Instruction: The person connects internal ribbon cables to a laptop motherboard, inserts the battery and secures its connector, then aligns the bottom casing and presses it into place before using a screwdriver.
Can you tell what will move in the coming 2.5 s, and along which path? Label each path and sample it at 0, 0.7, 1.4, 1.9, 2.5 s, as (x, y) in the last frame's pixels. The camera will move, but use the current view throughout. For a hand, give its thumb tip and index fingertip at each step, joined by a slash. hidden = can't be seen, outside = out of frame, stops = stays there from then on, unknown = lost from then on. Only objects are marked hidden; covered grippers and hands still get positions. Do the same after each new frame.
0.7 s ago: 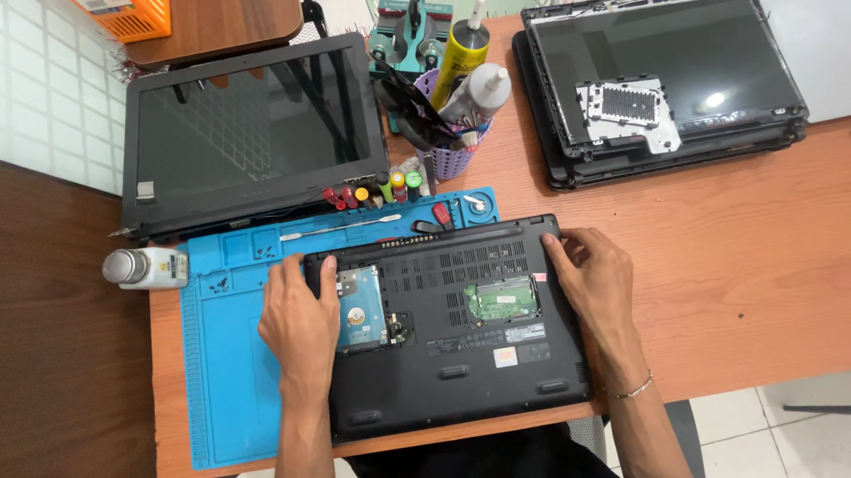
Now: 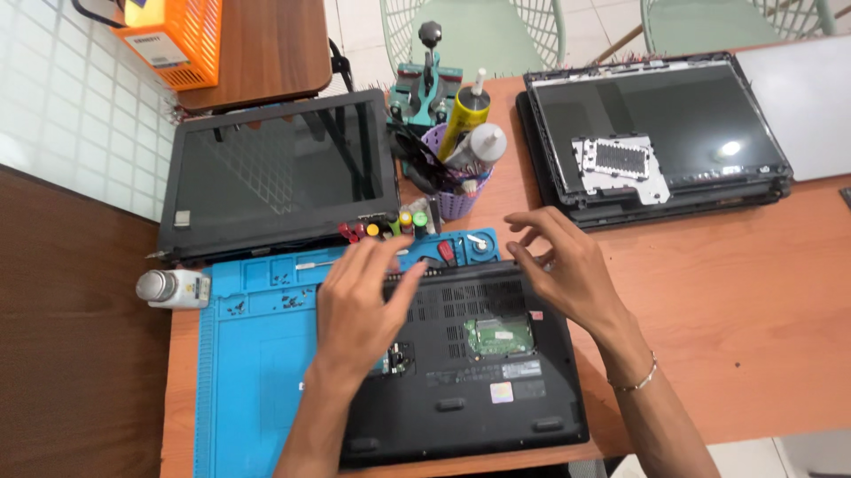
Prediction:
red toothbrush: hidden (468, 179) (410, 231) (371, 262) (362, 283)
left hand: (420, 266)/(408, 244) (476, 180)/(464, 172) (353, 219)/(347, 214) (370, 250)/(384, 257) (373, 276)/(371, 281)
right hand: (511, 246)/(509, 220) (506, 199)/(504, 183) (466, 256)/(449, 220) (440, 309)/(432, 273) (454, 300)/(468, 251)

